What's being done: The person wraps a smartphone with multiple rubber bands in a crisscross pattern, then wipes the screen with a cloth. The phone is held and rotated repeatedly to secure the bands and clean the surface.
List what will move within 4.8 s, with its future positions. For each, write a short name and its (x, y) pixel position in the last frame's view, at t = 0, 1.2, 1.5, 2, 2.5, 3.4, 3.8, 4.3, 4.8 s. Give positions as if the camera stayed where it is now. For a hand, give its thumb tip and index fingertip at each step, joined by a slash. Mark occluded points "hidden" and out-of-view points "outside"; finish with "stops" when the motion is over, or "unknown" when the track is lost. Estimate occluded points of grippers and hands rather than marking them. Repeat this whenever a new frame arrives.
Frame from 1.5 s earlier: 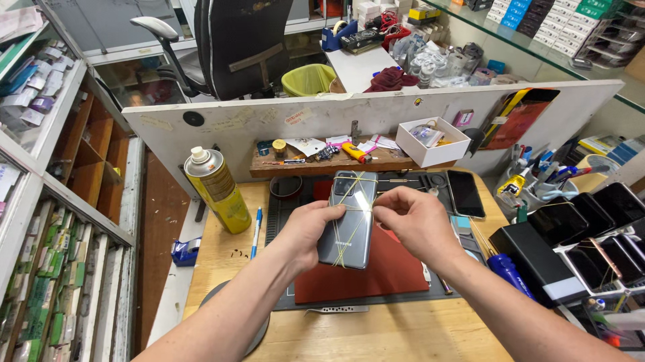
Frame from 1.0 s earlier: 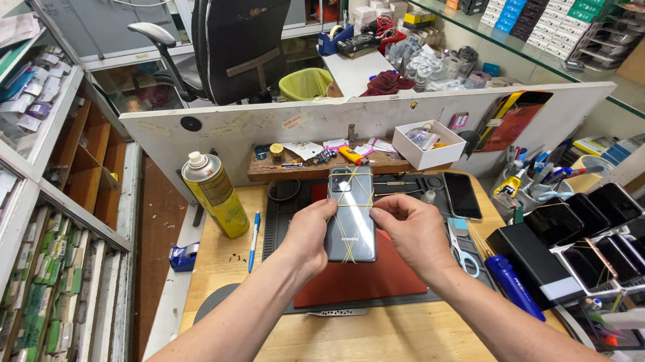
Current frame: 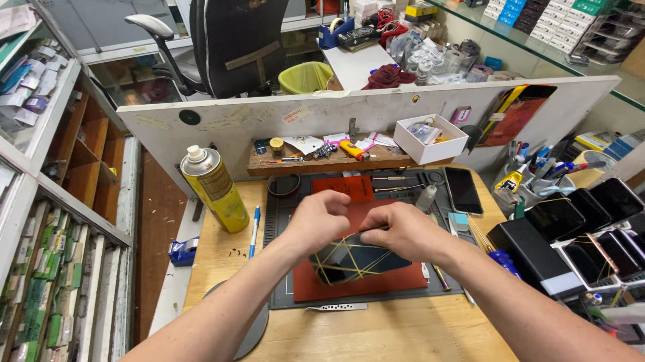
gray smartphone: (361, 257) (399, 206) (391, 212) (385, 233) (362, 257) (307, 230) (344, 275) (358, 251) (377, 244)
yellow rubber band: hidden hidden hidden (433, 163) (382, 198) (360, 220) (377, 237) (372, 199) (379, 199)
left hand: (343, 224)/(347, 202) (413, 174)/(414, 184) (406, 177)/(410, 185) (394, 187)/(403, 201) (384, 214)/(385, 215) (315, 181)/(324, 189) (370, 236)/(375, 243) (360, 199)/(364, 204) (359, 200)/(367, 185)
right hand: (366, 238)/(364, 235) (440, 143)/(449, 138) (444, 129)/(453, 132) (442, 155)/(439, 159) (388, 197)/(387, 203) (400, 190)/(409, 231) (376, 186)/(357, 175) (383, 204)/(385, 194) (398, 203)/(392, 188)

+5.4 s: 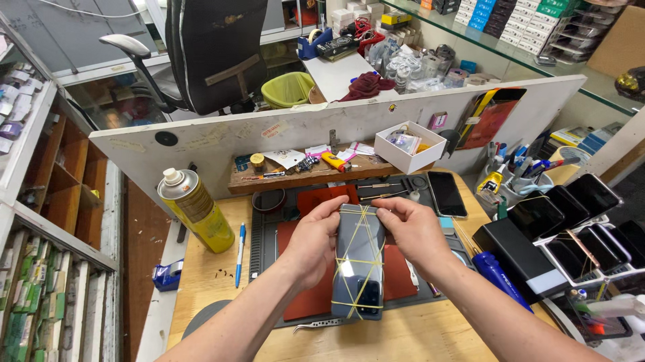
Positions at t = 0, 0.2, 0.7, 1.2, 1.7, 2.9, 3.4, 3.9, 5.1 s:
gray smartphone: (359, 261) (363, 263) (364, 262) (363, 265) (358, 261) (351, 256) (360, 250) (367, 258) (345, 235)
left hand: (339, 211)/(349, 197) (341, 211)/(354, 201) (340, 211)/(353, 200) (341, 217)/(352, 203) (338, 214)/(348, 206) (309, 257)/(317, 260) (320, 255)/(333, 258) (336, 267)/(346, 274) (324, 223)/(323, 222)
right hand: (379, 210)/(370, 204) (380, 211)/(371, 203) (380, 208)/(371, 201) (379, 213)/(370, 208) (370, 211)/(374, 190) (389, 231)/(380, 232) (404, 221)/(387, 227) (407, 215)/(388, 224) (345, 279)/(362, 231)

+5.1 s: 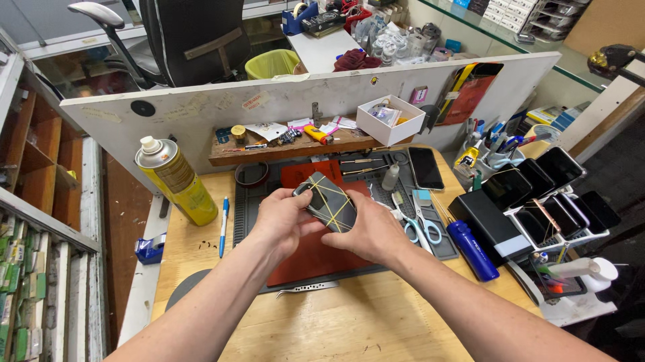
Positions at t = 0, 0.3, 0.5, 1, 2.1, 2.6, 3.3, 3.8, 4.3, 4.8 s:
gray smartphone: (328, 203) (324, 201) (323, 209) (319, 209) (317, 212) (326, 215) (372, 196) (368, 202) (362, 216) (357, 235)
yellow rubber band: hidden hidden hidden hidden hidden hidden hidden (405, 120) (376, 139) (332, 174)
yellow rubber band: hidden hidden hidden hidden hidden hidden hidden (405, 117) (377, 135) (331, 172)
yellow rubber band: hidden hidden hidden hidden hidden hidden hidden (405, 118) (377, 136) (332, 173)
left hand: (307, 192)/(306, 192) (297, 187)/(298, 184) (295, 187)/(299, 184) (278, 192)/(283, 188) (277, 198)/(283, 192) (289, 183)/(297, 183) (340, 157)/(344, 155) (337, 164)/(342, 163) (331, 175)/(338, 172) (329, 186)/(335, 173)
right hand: (326, 242)/(344, 198) (336, 244)/(351, 191) (333, 259)/(345, 185) (340, 246)/(356, 190) (341, 248)/(354, 189) (355, 200)/(347, 213) (398, 127)/(404, 119) (404, 110)/(415, 111) (386, 131)/(387, 139) (340, 169)/(341, 176)

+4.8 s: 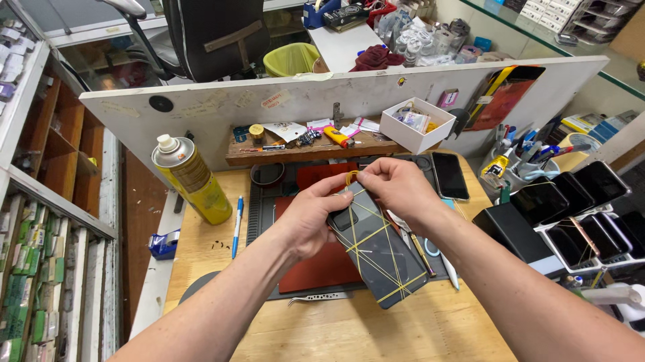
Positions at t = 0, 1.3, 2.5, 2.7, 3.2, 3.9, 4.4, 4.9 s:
gray smartphone: (375, 244) (344, 244) (304, 211) (303, 209) (324, 223) (341, 218) (330, 244) (325, 250)
yellow rubber band: (352, 179) hidden (324, 221) (321, 218) hidden hidden hidden hidden
yellow rubber band: (352, 179) hidden (364, 236) stops
yellow rubber band: (352, 179) hidden (366, 252) stops
left hand: (348, 192)/(354, 178) (313, 204)/(319, 199) (266, 177)/(275, 171) (262, 178)/(270, 173) (278, 205)/(287, 200) (289, 198)/(304, 196) (328, 212)/(322, 196) (330, 219)/(333, 215)
right hand: (360, 174)/(360, 182) (374, 222)/(377, 226) (354, 206)/(362, 217) (354, 212)/(357, 216) (366, 205)/(365, 204) (382, 195)/(382, 194) (352, 194)/(348, 190) (341, 193)/(336, 196)

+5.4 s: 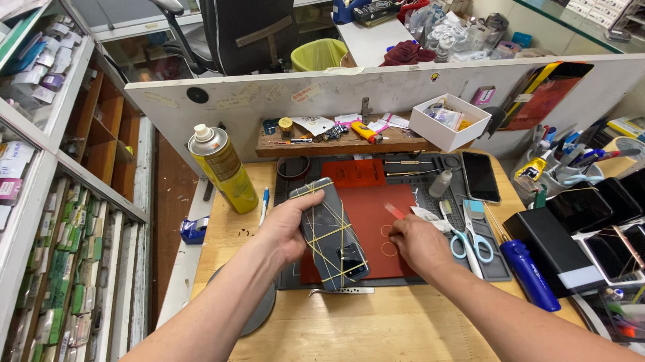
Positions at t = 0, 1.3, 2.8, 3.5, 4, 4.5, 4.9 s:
gray smartphone: (329, 233) (324, 208) (321, 206) (331, 220) (338, 220) (350, 227) (349, 214)
small white cloth: (431, 218) (431, 218) (431, 218) (413, 206) (400, 197) (356, 180) (364, 202)
yellow rubber band: (388, 231) (336, 180) (347, 218) hidden hidden hidden hidden
left hand: (319, 192)/(324, 193) (298, 161)/(307, 163) (286, 176)/(296, 176) (317, 208)/(325, 205) (324, 201)/(332, 199) (343, 210)/(347, 205) (338, 224)/(356, 209)
right hand: (392, 239)/(392, 235) (353, 182)/(364, 202) (367, 211)/(363, 218) (404, 211)/(407, 202) (403, 195)/(404, 202) (360, 177)/(357, 176) (374, 196)/(365, 208)

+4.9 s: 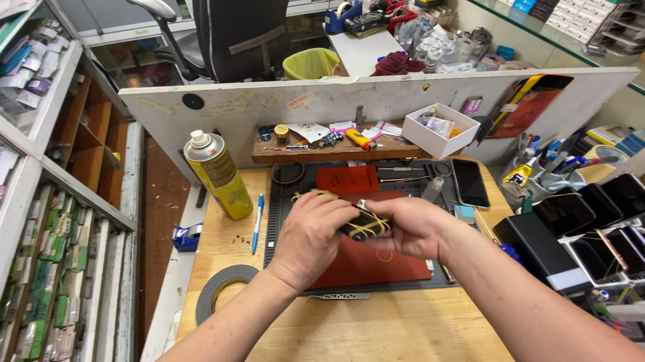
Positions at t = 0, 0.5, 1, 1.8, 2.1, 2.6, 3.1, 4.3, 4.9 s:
gray smartphone: (348, 216) (330, 208) (337, 229) (340, 231) (338, 245) (292, 243) (228, 241) (236, 235) (293, 233)
small white cloth: (362, 205) (359, 198) (347, 171) (360, 159) (340, 192) (317, 182) (188, 130) (175, 132) (298, 185)
left hand: (337, 226)/(355, 211) (287, 176)/(338, 180) (318, 179)/(370, 210) (330, 178)/(370, 210) (349, 192)/(367, 222) (289, 198)/(313, 225) (222, 203)/(245, 218) (234, 198)/(256, 213) (304, 181)/(320, 206)
right hand: (371, 199)/(363, 211) (356, 196)/(349, 209) (354, 172)/(352, 163) (373, 157)/(373, 153) (348, 202)/(343, 195) (313, 172)/(320, 163) (200, 133)/(199, 126) (190, 132)/(191, 128) (306, 180)/(303, 175)

